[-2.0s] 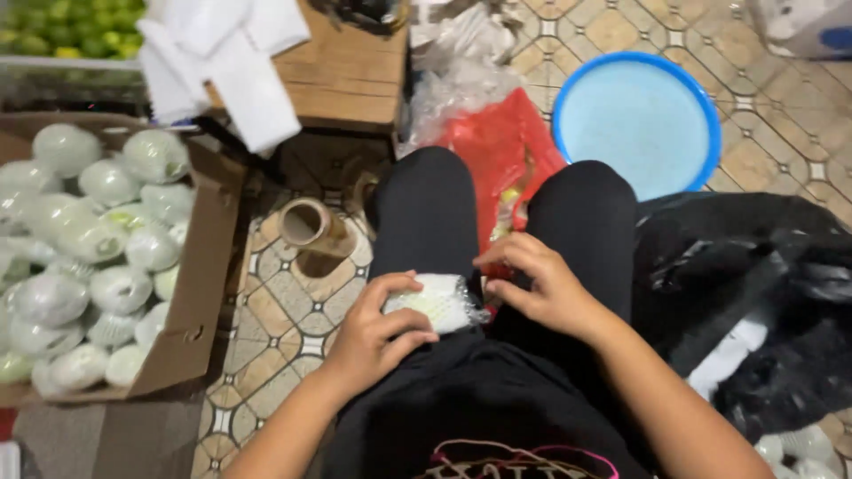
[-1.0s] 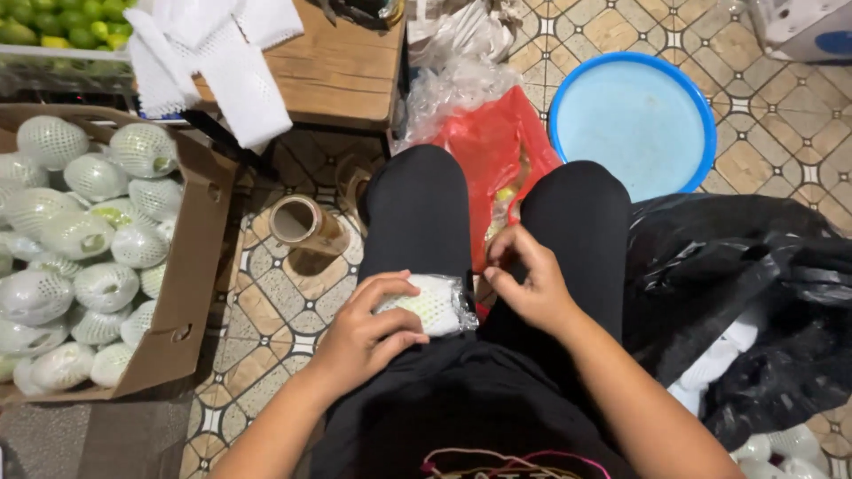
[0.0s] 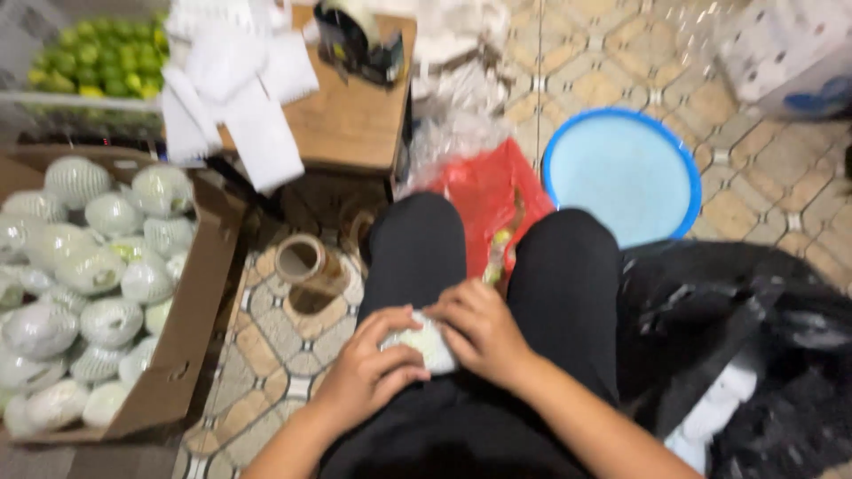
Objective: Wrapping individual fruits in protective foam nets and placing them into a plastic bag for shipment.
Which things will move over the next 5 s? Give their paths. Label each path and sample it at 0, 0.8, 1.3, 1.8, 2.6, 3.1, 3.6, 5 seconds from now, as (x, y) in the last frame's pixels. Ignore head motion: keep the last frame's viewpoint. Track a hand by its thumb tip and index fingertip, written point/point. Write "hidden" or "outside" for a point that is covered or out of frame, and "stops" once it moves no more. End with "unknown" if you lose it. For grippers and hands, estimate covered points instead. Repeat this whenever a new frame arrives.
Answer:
green fruit in white foam net and clear film: (426, 342) (421, 324) (419, 319) (414, 327) (414, 333) (419, 328) (446, 348) (460, 366)
left hand: (426, 367)/(418, 362) (424, 342)/(421, 343) (433, 334)/(425, 334) (432, 342)/(422, 339) (420, 330)/(407, 329) (429, 330)/(417, 328) (457, 354)/(448, 355) (469, 368)/(461, 369)
right hand: (440, 321)/(425, 310) (423, 291)/(417, 292) (431, 297)/(426, 309) (431, 321)/(428, 336) (441, 336)/(429, 329) (435, 337)/(442, 336) (463, 357)/(466, 350) (475, 369)/(474, 359)

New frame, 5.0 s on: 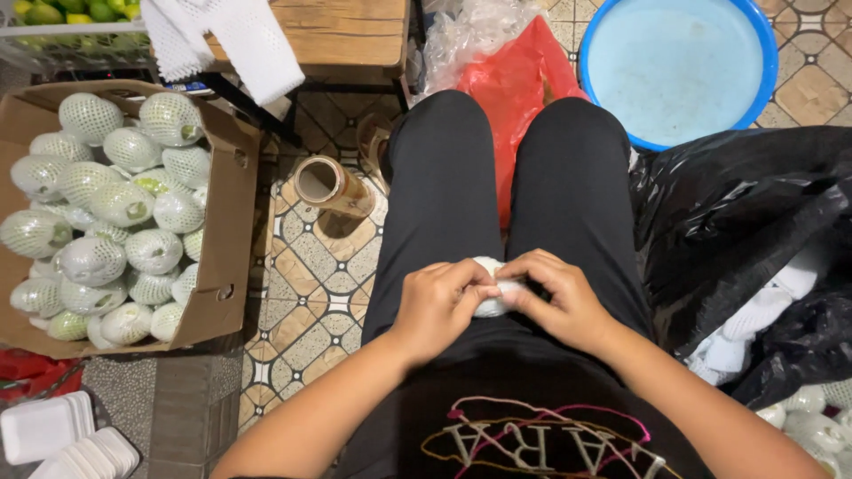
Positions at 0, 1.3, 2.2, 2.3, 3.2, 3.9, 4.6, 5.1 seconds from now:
green fruit in white foam net and clear film: (487, 286) (482, 295) (498, 260) (476, 245) (381, 207) (374, 194) (387, 177) (415, 136)
left hand: (496, 287)/(488, 289) (487, 312)/(479, 265) (503, 318)/(502, 212) (490, 297)/(483, 209) (353, 224)/(408, 193) (345, 205)/(385, 172) (364, 178)/(374, 154) (402, 118)/(402, 105)
right hand: (503, 288)/(502, 278) (491, 326)/(485, 251) (526, 270)/(517, 202) (561, 240)/(552, 184) outside outside outside (435, 126)/(443, 136)

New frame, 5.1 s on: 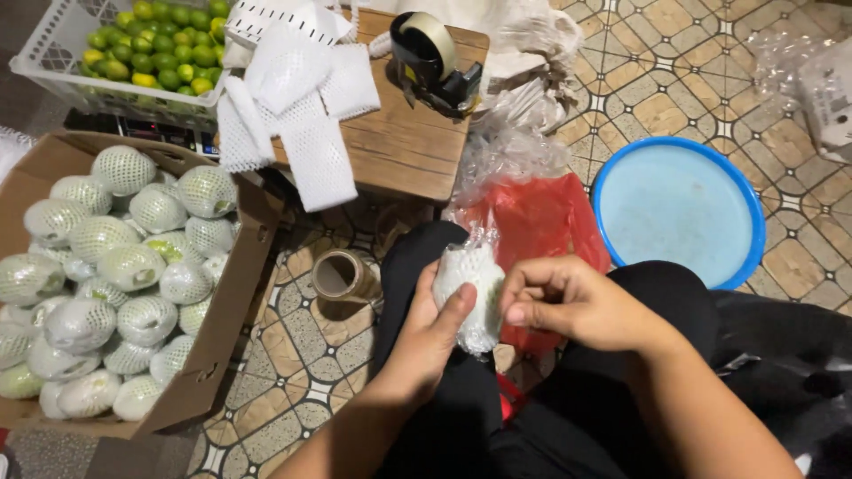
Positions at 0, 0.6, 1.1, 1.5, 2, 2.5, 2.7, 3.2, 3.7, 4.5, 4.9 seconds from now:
green fruit in white foam net and clear film: (470, 295) (510, 322) (508, 324) (509, 322) (504, 321) (525, 372) (523, 383) (522, 411) (523, 402) (511, 406) (528, 416)
left hand: (466, 286)/(457, 255) (528, 367)/(501, 281) (540, 370)/(503, 285) (534, 372)/(495, 284) (528, 387)/(485, 282) (500, 426)/(500, 321) outside/(515, 332) (531, 459)/(530, 364) (517, 434)/(530, 362) (523, 458)/(518, 360) (530, 465)/(529, 365)
right hand: (505, 313)/(508, 320) (530, 340)/(533, 344) (518, 347)/(501, 340) (511, 351)/(492, 329) (501, 353)/(537, 278) (540, 431)/(527, 312) (526, 430)/(537, 335) (598, 423)/(588, 420) (584, 388)/(577, 377) (559, 441)/(558, 407) (579, 391)/(589, 397)

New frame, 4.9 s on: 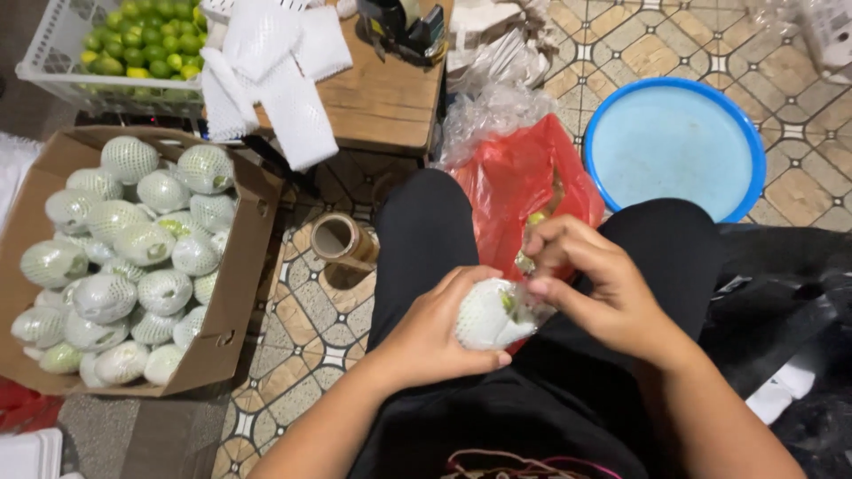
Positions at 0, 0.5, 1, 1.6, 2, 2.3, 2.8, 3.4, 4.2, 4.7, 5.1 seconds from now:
green fruit in white foam net and clear film: (495, 314) (475, 310) (452, 322) (459, 323) (465, 315) (463, 315) (456, 321) (460, 331) (467, 325) (468, 341) (471, 363)
left hand: (503, 361)/(499, 276) (484, 348)/(477, 276) (461, 352)/(459, 298) (465, 348)/(467, 306) (483, 331)/(471, 312) (482, 333)/(475, 329) (486, 338)/(480, 337) (472, 333)/(467, 332) (478, 329)/(471, 294) (484, 370)/(483, 307) (486, 353)/(478, 349)
right hand: (535, 279)/(546, 286) (548, 295)/(551, 284) (486, 333)/(486, 309) (489, 334)/(500, 338) (489, 330)/(501, 330) (496, 312)/(502, 305) (484, 319)/(486, 322) (497, 333)/(495, 340) (489, 359)/(492, 302) (483, 331)/(489, 345) (475, 334)/(480, 334)

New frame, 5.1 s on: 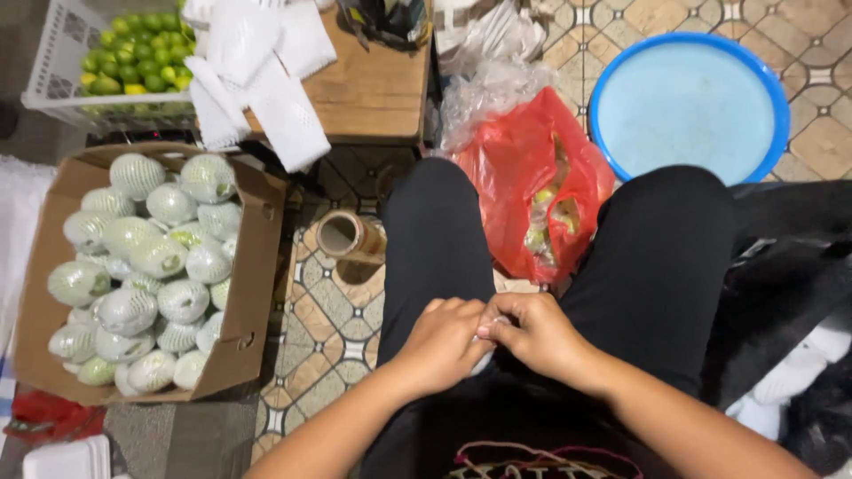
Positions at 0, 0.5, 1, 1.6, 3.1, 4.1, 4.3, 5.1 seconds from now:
green fruit in white foam net and clear film: (481, 354) (484, 317) (527, 313) (537, 305) (444, 140) (408, 128) (406, 131) (424, 128)
left hand: (495, 343)/(487, 339) (459, 277)/(481, 281) (481, 278)/(480, 304) (486, 305)/(475, 316) (433, 163)/(448, 136) (389, 152)/(421, 135) (381, 150)/(427, 124) (422, 144)/(409, 117)
right hand: (481, 325)/(487, 325) (474, 352)/(475, 283) (566, 301)/(522, 255) (555, 267)/(521, 296) (439, 48)/(444, 41) (419, 14)/(428, 17) (421, 21)/(430, 29) (447, 136)/(436, 102)

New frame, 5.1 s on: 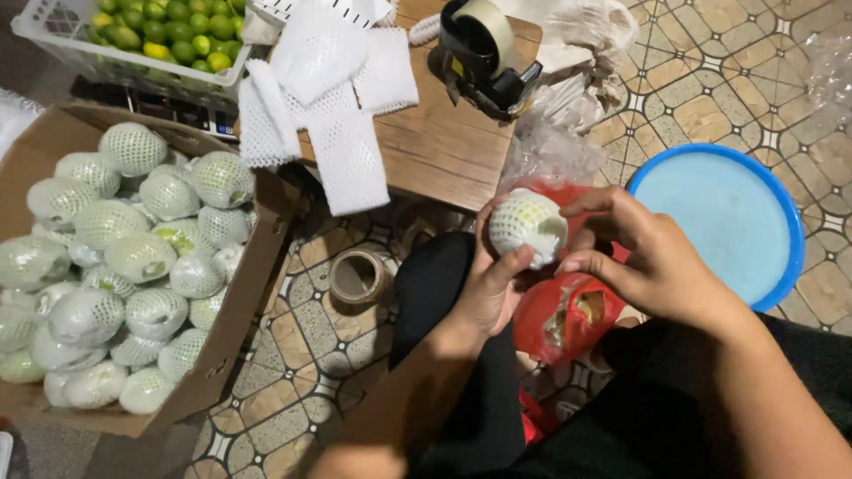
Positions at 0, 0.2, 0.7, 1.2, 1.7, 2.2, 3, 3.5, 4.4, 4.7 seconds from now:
green fruit in white foam net and clear film: (526, 228) (533, 236) (539, 238) (579, 282) (585, 295) (593, 297) stops
left hand: (526, 252)/(504, 203) (540, 256)/(518, 211) (513, 244)/(510, 216) (592, 342)/(532, 217) (598, 340)/(600, 258) (586, 324)/(608, 263) (581, 320)/(601, 256) (574, 320)/(602, 261) (587, 323)/(618, 271) (586, 317)/(611, 266)
right hand: (570, 263)/(565, 218) (556, 286)/(551, 250) (557, 273)/(573, 213) (577, 333)/(575, 243) (606, 325)/(621, 275) (625, 299)/(634, 298) (669, 294)/(666, 300) (629, 291)/(635, 291) (624, 305)/(633, 300) (675, 311)/(674, 315)

